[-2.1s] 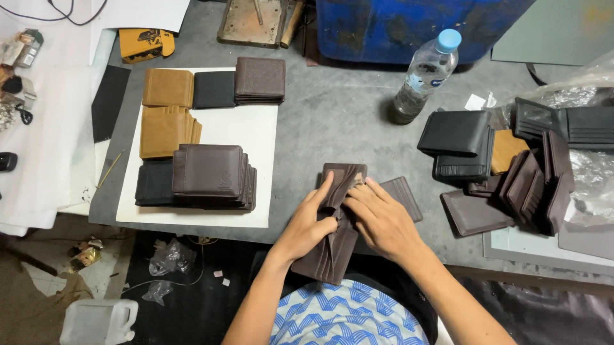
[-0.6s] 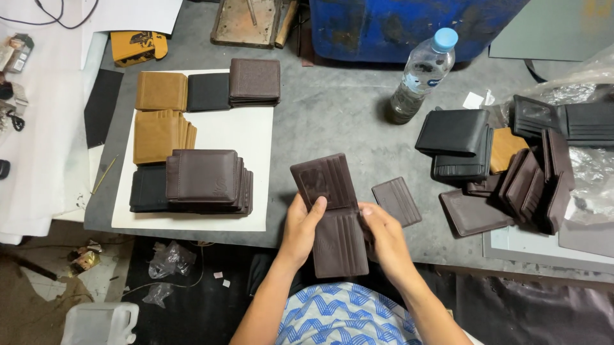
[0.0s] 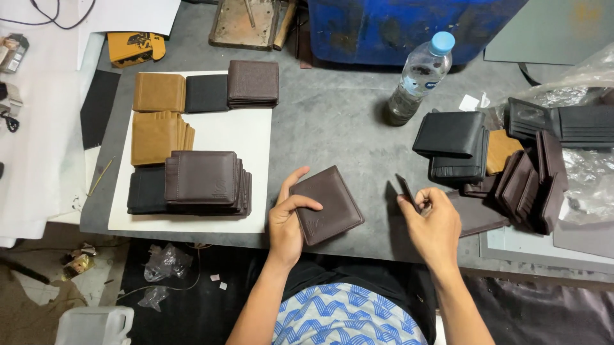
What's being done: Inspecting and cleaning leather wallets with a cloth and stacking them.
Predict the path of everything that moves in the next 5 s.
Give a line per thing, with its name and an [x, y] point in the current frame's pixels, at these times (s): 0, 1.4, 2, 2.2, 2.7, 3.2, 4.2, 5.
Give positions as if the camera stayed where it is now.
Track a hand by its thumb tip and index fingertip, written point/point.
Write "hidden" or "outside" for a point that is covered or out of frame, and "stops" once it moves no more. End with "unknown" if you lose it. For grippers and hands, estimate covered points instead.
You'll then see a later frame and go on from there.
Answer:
dark brown leather bifold wallet: [327, 205] [344, 235] [346, 244] [341, 239] [346, 237] [337, 238] [345, 248] [333, 243]
brown leather card holder insert: [407, 193] [372, 194] [359, 200] [387, 184] [361, 199] [356, 206] [366, 209] [335, 214]
small beige cleaning cloth: [423, 207] [346, 175] [379, 235] [384, 229] [395, 213] [385, 223] [406, 212] [368, 219]
left hand: [311, 199]/[320, 208] [340, 202]/[351, 195] [336, 197]/[338, 220] [330, 210]/[339, 207] [331, 209]/[344, 188] [346, 215]/[357, 197] [331, 204]/[381, 225] [320, 199]/[350, 190]
right hand: [400, 201]/[418, 207] [331, 253]/[330, 196] [362, 211]/[363, 205] [398, 196]/[396, 196] [372, 220]/[368, 198] [355, 228]/[372, 194] [373, 206]/[378, 183] [349, 233]/[344, 207]

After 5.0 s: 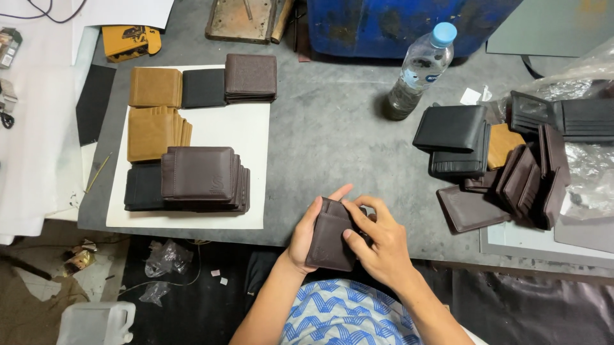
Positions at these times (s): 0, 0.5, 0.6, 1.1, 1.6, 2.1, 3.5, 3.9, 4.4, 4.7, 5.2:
dark brown leather bifold wallet: [333, 240] [334, 234] [331, 228] [329, 227] [332, 236] [334, 239] [322, 209] [298, 217] [260, 199] [227, 223] [181, 187]
brown leather card holder insert: [335, 210] [334, 205] [330, 199] [327, 199] [335, 209] [336, 211] [296, 184] [275, 199] [238, 185] [239, 197] [213, 183]
small beige cleaning cloth: [368, 215] [366, 231] [380, 221] [365, 221] [371, 235] [366, 230] [315, 187] [350, 212] [302, 249] [298, 254] [256, 236]
left hand: [319, 195]/[350, 186] [316, 193]/[355, 195] [301, 190]/[347, 183] [301, 199]/[342, 185] [310, 202]/[358, 191] [313, 201]/[359, 192] [275, 196]/[296, 175] [249, 209]/[276, 179] [239, 229]/[215, 190] [203, 230]/[209, 187] [160, 184]/[156, 163]
right hand: [349, 229]/[344, 203] [346, 232]/[341, 194] [368, 212]/[366, 190] [357, 219]/[353, 197] [364, 206]/[359, 194] [360, 212]/[350, 206] [274, 254]/[280, 205] [344, 208]/[343, 205] [308, 199]/[294, 206] [282, 218]/[273, 201] [237, 189]/[254, 211]

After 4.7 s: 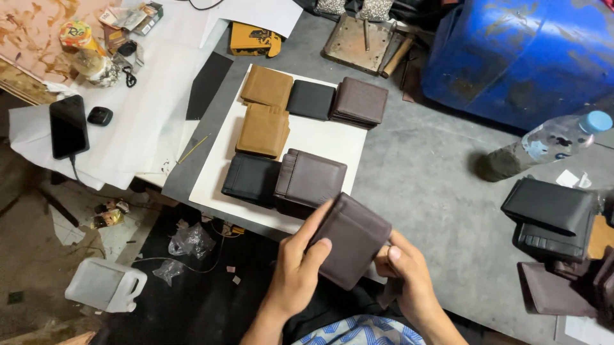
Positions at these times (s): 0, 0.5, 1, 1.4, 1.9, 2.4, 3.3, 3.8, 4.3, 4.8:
dark brown leather bifold wallet: [348, 241] [317, 194] [314, 172] [316, 179] stops
brown leather card holder insert: [365, 218] [348, 199] [340, 179] [342, 188] stops
small beige cleaning cloth: [390, 287] [359, 259] [366, 245] [371, 236] [420, 267] [544, 321] [533, 336] [515, 290] [470, 233] [427, 248]
dark brown leather bifold wallet: [556, 290] [556, 290] [556, 290] [556, 290] [556, 290] [556, 290] [511, 301] [467, 261] [421, 250] [416, 235]
brown leather card holder insert: hidden hidden hidden hidden hidden hidden [511, 273] [446, 235] [412, 235] [401, 215]
left hand: [326, 241]/[333, 200] [292, 185]/[289, 164] [284, 156]/[291, 148] [272, 172]/[278, 163] [410, 271]/[416, 252] [505, 285]/[513, 273] [483, 253]/[511, 267] [446, 241]/[449, 228] [388, 229]/[423, 222] [371, 213]/[405, 204]
right hand: [388, 249]/[365, 226] [349, 207]/[360, 233] [337, 189]/[343, 221] [379, 228]/[375, 215] [434, 261]/[427, 252] [552, 316]/[546, 305] [513, 316]/[521, 338] [507, 279]/[505, 268] [439, 284]/[449, 235] [412, 296]/[411, 257]

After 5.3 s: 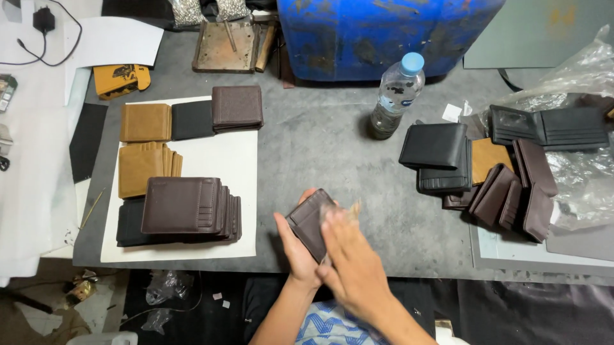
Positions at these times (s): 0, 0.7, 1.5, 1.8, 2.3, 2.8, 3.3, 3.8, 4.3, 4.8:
small beige cleaning cloth: [341, 213] [336, 206] [345, 225] [364, 226] [399, 227] [382, 233] [369, 238] [338, 183] [330, 188] [373, 208]
dark brown leather bifold wallet: [314, 225] [310, 238] [322, 242] [331, 258] [333, 267] [313, 215] [303, 217] stops
brown leather card holder insert: [306, 207] [302, 218] [318, 217] [332, 235] [369, 235] [360, 215] [314, 214] [321, 225] [322, 224] [353, 232]
left hand: [276, 214]/[315, 194] [278, 221]/[314, 197] [290, 224]/[328, 199] [311, 234]/[350, 207] [336, 251]/[374, 228] [302, 196]/[297, 183] [289, 199]/[310, 178] [306, 207]/[328, 184] [308, 208]/[334, 192] [341, 214]/[344, 192]
right hand: [319, 268]/[323, 223] [323, 245]/[317, 218] [367, 241]/[352, 235] [351, 237]/[344, 223] [400, 210]/[396, 206] [387, 233]/[383, 233] [379, 230]/[377, 216] [314, 258]/[326, 197] [329, 228]/[325, 199] [373, 227]/[369, 201]

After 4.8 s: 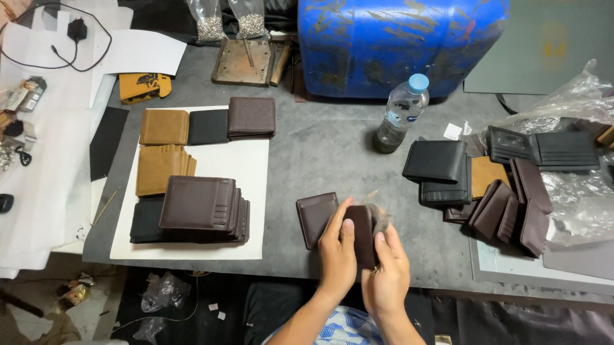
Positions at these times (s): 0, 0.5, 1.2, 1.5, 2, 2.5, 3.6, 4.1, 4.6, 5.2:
small beige cleaning cloth: [378, 217] [353, 205] [389, 214] [414, 213] [380, 247] [371, 227] [328, 225] [341, 224] [349, 237] [379, 222]
dark brown leather bifold wallet: [318, 218] [318, 218] [318, 218] [318, 218] [329, 220] [347, 228] [327, 217] [328, 220] [330, 222] [340, 225]
brown leather card holder insert: [360, 236] [339, 236] [375, 247] [397, 239] [404, 234] stops
left hand: [347, 220]/[350, 200] [323, 222]/[356, 207] [362, 230]/[379, 232] [355, 228]/[360, 222] [316, 213]/[301, 189] [310, 217]/[301, 221] [301, 215]/[341, 191] [292, 219]/[355, 206] [308, 224]/[359, 216] [352, 250]/[320, 199]
right hand: [378, 234]/[374, 210] [340, 252]/[353, 211] [393, 224]/[390, 220] [423, 224]/[420, 219] [398, 241]/[391, 226] [374, 229]/[372, 225] [308, 303]/[304, 244] [334, 261]/[323, 244] [349, 253]/[344, 250] [390, 231]/[383, 211]

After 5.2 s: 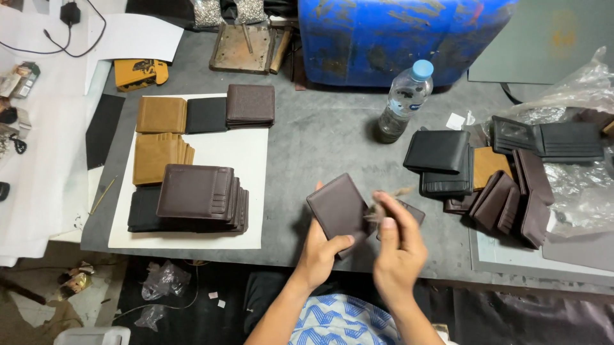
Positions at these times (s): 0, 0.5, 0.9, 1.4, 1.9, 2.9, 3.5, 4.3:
small beige cleaning cloth: [380, 210] [351, 193] [352, 188] [344, 176] [363, 253] [361, 207] [341, 217] [349, 231]
dark brown leather bifold wallet: [341, 212] [321, 205] [326, 200] [321, 212] [326, 226] [346, 253] [334, 248] [323, 228]
left hand: [351, 238]/[320, 186] [280, 200]/[318, 169] [292, 201]/[321, 166] [281, 210]/[332, 180] [295, 191]/[304, 199] [321, 208]/[350, 204] [283, 201]/[337, 186] [302, 188]/[335, 193]
right hand: [391, 219]/[384, 198] [320, 261]/[336, 203] [308, 266]/[321, 194] [315, 246]/[315, 185] [340, 243]/[338, 235] [366, 216]/[356, 202] [322, 274]/[305, 234] [358, 239]/[353, 234]

